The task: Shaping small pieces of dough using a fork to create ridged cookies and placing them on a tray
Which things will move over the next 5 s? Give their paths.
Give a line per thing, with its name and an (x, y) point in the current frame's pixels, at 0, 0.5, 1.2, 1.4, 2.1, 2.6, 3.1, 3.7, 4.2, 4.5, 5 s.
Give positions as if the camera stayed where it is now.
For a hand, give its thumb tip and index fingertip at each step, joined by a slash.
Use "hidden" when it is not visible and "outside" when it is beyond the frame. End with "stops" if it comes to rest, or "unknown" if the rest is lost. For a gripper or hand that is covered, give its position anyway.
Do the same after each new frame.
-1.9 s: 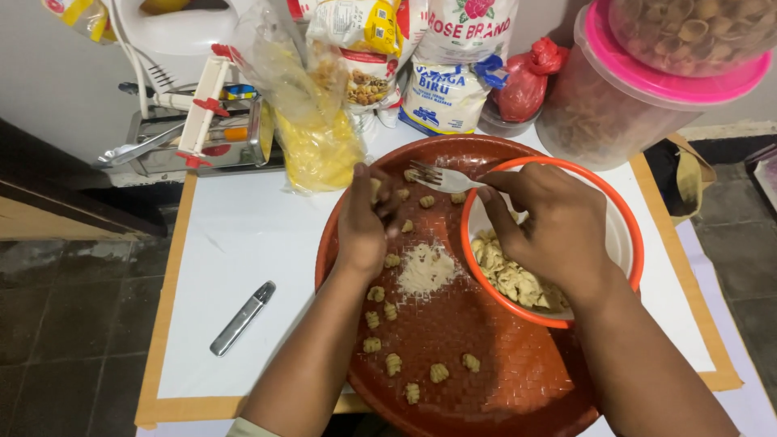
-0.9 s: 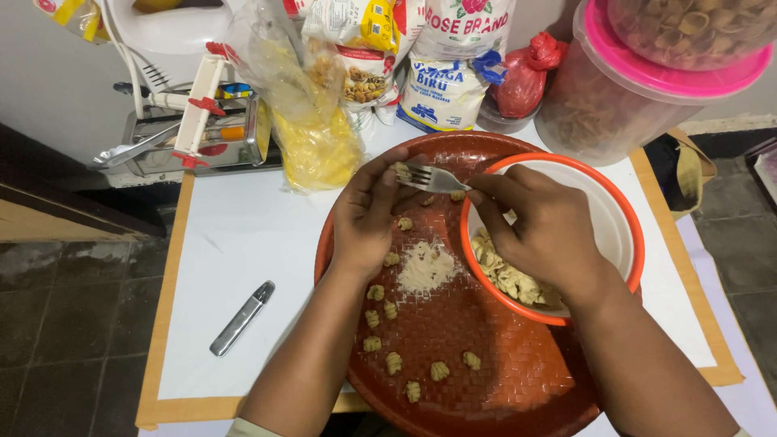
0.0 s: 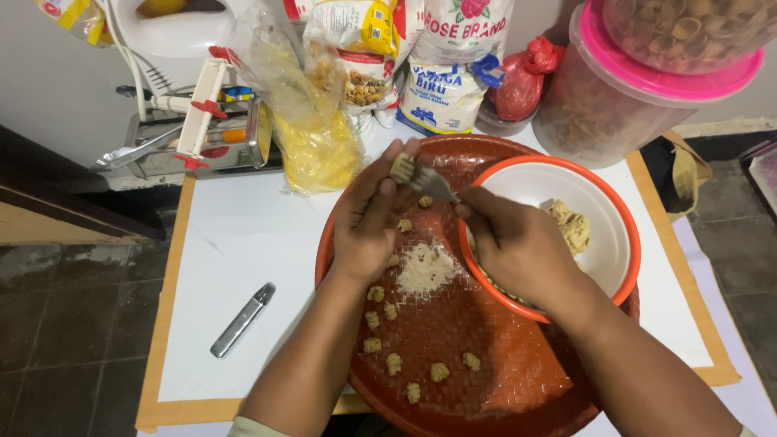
metal fork: (447, 194) (433, 219) (427, 250) (425, 248) (408, 235) (426, 255) (432, 253) (439, 251) (441, 243) (429, 236) (416, 243)
small dough piece: (403, 169) (393, 196) (385, 231) (388, 227) (383, 180) (434, 238) (442, 235) (451, 231) (455, 215) (425, 186) (396, 184)
left hand: (389, 184)/(395, 142) (378, 206)/(383, 172) (404, 252)/(410, 237) (406, 246)/(412, 232) (383, 203)/(417, 207) (416, 235)/(446, 245) (442, 242)/(436, 272) (426, 207)/(448, 264) (424, 206)/(462, 253) (408, 200)/(448, 228) (382, 173)/(436, 206)
right hand: (466, 209)/(455, 199) (456, 219)/(452, 259) (448, 250)/(464, 287) (449, 246)/(464, 285) (435, 246)/(441, 240) (449, 259)/(426, 226) (455, 235)/(454, 232) (461, 249)/(441, 213) (453, 228)/(446, 204) (442, 208)/(439, 173) (412, 237)/(402, 185)

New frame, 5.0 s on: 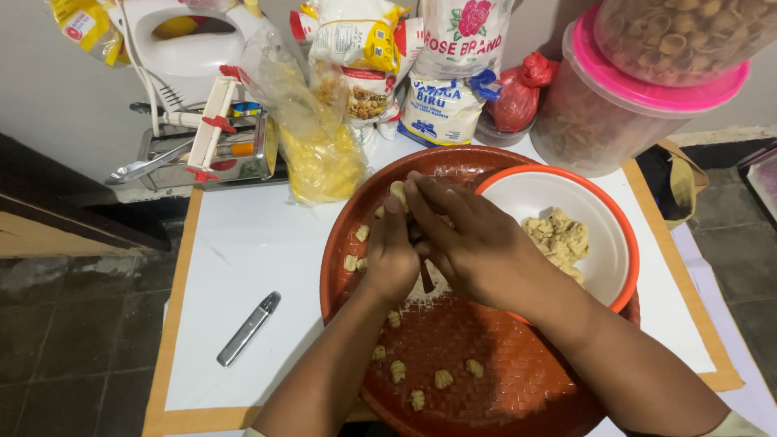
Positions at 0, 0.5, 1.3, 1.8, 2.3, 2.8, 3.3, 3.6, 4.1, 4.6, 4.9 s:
metal fork: (418, 248) (399, 220) (405, 223) (402, 222) (439, 207) (477, 225) (477, 233) (474, 221) (476, 225) (475, 238) (469, 238)
small dough piece: (398, 192) (370, 190) (361, 185) (370, 191) (379, 195) (417, 229) (420, 243) (421, 225) (446, 235) (453, 246) (451, 246)
left hand: (385, 182)/(436, 212) (353, 194)/(414, 184) (352, 199)/(386, 156) (354, 201)/(396, 163) (384, 200)/(367, 149) (430, 241)/(427, 219) (436, 251)/(435, 235) (429, 238)/(427, 195) (443, 231)/(447, 217) (445, 244)/(453, 230) (441, 238)/(448, 227)
right hand: (414, 242)/(404, 192) (425, 249)/(426, 178) (451, 223)/(441, 221) (417, 252)/(418, 238) (471, 219)/(461, 212) (519, 226)/(504, 225) (514, 233)/(505, 232) (517, 220)/(505, 222) (451, 243)/(464, 228) (455, 250)/(485, 259) (461, 245)/(467, 252)

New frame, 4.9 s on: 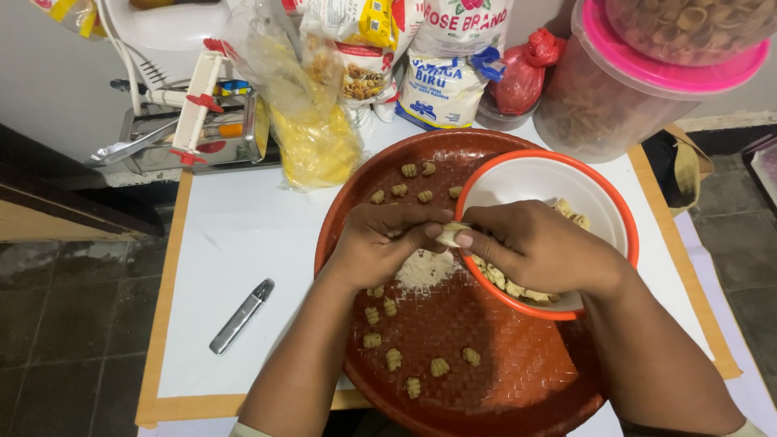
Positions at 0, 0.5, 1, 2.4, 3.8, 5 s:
metal fork: (469, 227) (473, 239) (469, 244) (467, 239) hidden (468, 228)
small dough piece: (450, 234) (451, 244) (453, 250) (445, 235) (426, 211) (435, 234)
left hand: (440, 226)/(447, 215) (460, 260)/(458, 227) (452, 261)/(451, 241) (431, 224)/(439, 216) (428, 205)/(438, 201) (437, 251)/(438, 218)
right hand: (461, 233)/(466, 241) (472, 236)/(453, 255) (457, 242)/(473, 267) (442, 239)/(447, 245) (440, 219)/(441, 211) (455, 243)/(459, 233)

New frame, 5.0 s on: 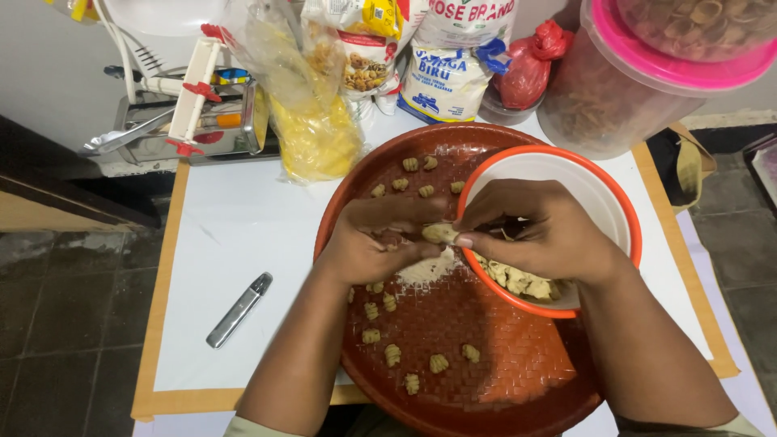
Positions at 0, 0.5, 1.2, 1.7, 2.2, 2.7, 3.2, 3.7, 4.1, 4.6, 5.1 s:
metal fork: (474, 228) (462, 222) (460, 206) (467, 215) (474, 215) (474, 216) (473, 224) (470, 233) (466, 234) (469, 223) (479, 219)
small dough piece: (439, 233) (429, 224) (412, 201) (418, 219) (431, 222) (421, 218) (419, 231) (411, 243) (408, 244) (414, 233) (436, 223)
left hand: (441, 250)/(443, 217) (451, 233)/(452, 220) (432, 205)/(432, 194) (428, 221)/(431, 206) (428, 223)/(437, 212) (434, 232)/(434, 192) (443, 241)/(440, 215) (446, 247)/(450, 243) (442, 250)/(450, 244) (444, 242)/(442, 228) (433, 234)/(426, 225)
right hand: (459, 243)/(464, 233) (449, 237)/(455, 234) (473, 224)/(474, 207) (475, 227)/(483, 217) (479, 226)/(487, 220) (477, 229)/(480, 215) (481, 234)/(483, 226) (475, 239)/(477, 229) (472, 239)/(473, 233) (479, 236)/(480, 225) (488, 230)/(492, 224)

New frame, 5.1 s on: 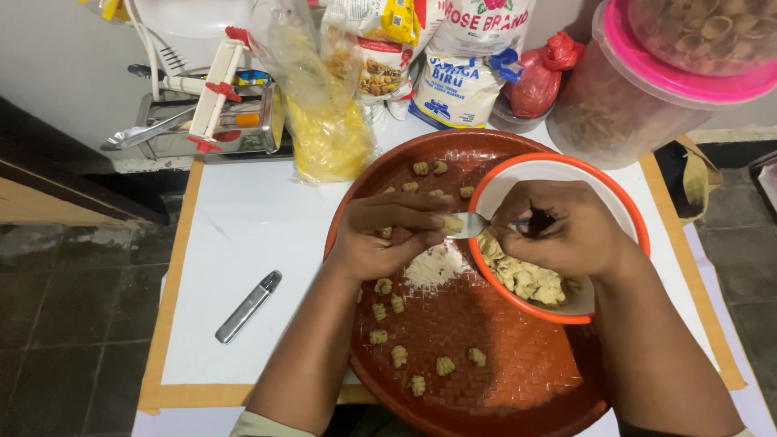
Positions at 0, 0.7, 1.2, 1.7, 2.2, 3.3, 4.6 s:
metal fork: (490, 223) (489, 226) (488, 229) (480, 227) (477, 222) (460, 192) (479, 196)
small dough piece: (449, 225) (441, 230) (437, 236) (426, 233) (431, 225) (411, 192) (425, 197)
left hand: (445, 236)/(440, 227) (455, 239)/(453, 223) (462, 243)/(463, 229) (458, 236)/(457, 232) (459, 233)/(459, 209) (439, 198)/(408, 163) (437, 210)/(432, 182)
right hand: (498, 234)/(503, 228) (493, 237)/(500, 233) (492, 237)/(496, 231) (488, 238)/(490, 226) (491, 231)/(491, 212) (486, 197)/(490, 192) (507, 200)/(501, 196)

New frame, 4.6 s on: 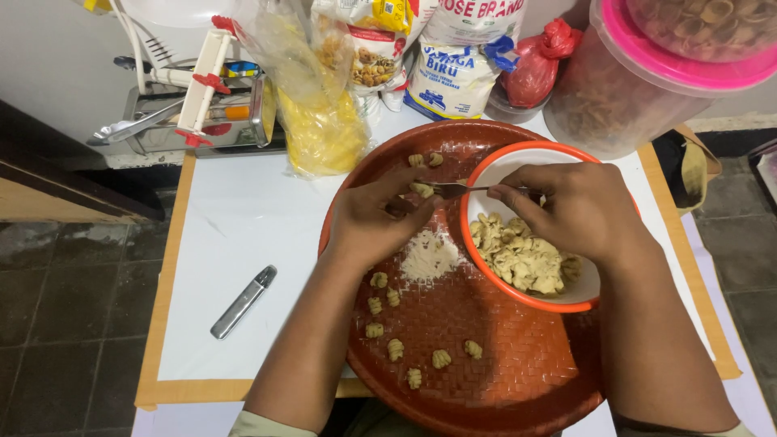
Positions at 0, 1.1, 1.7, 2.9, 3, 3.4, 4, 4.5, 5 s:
metal fork: (476, 188) (484, 198) (484, 191) (506, 170) (502, 162) (469, 191) (470, 186) (469, 191) (466, 196)
small dough piece: (421, 189) (423, 200) (409, 184) (410, 174) (413, 176) (422, 184) (432, 190) (435, 205) (428, 194)
left hand: (433, 203)/(428, 174) (430, 214)/(429, 182) (422, 193)/(410, 170) (407, 180)/(402, 167) (411, 185)/(403, 169) (420, 196)/(404, 188) (431, 202)/(417, 195) (434, 215)/(424, 197) (431, 204)/(416, 184)
right hand: (503, 192)/(498, 188) (507, 199)/(501, 199) (509, 194)/(507, 197) (512, 190)/(506, 182) (495, 202)/(491, 176) (462, 210)/(453, 201) (454, 206)/(445, 196) (452, 213)/(450, 202) (440, 213)/(433, 204)

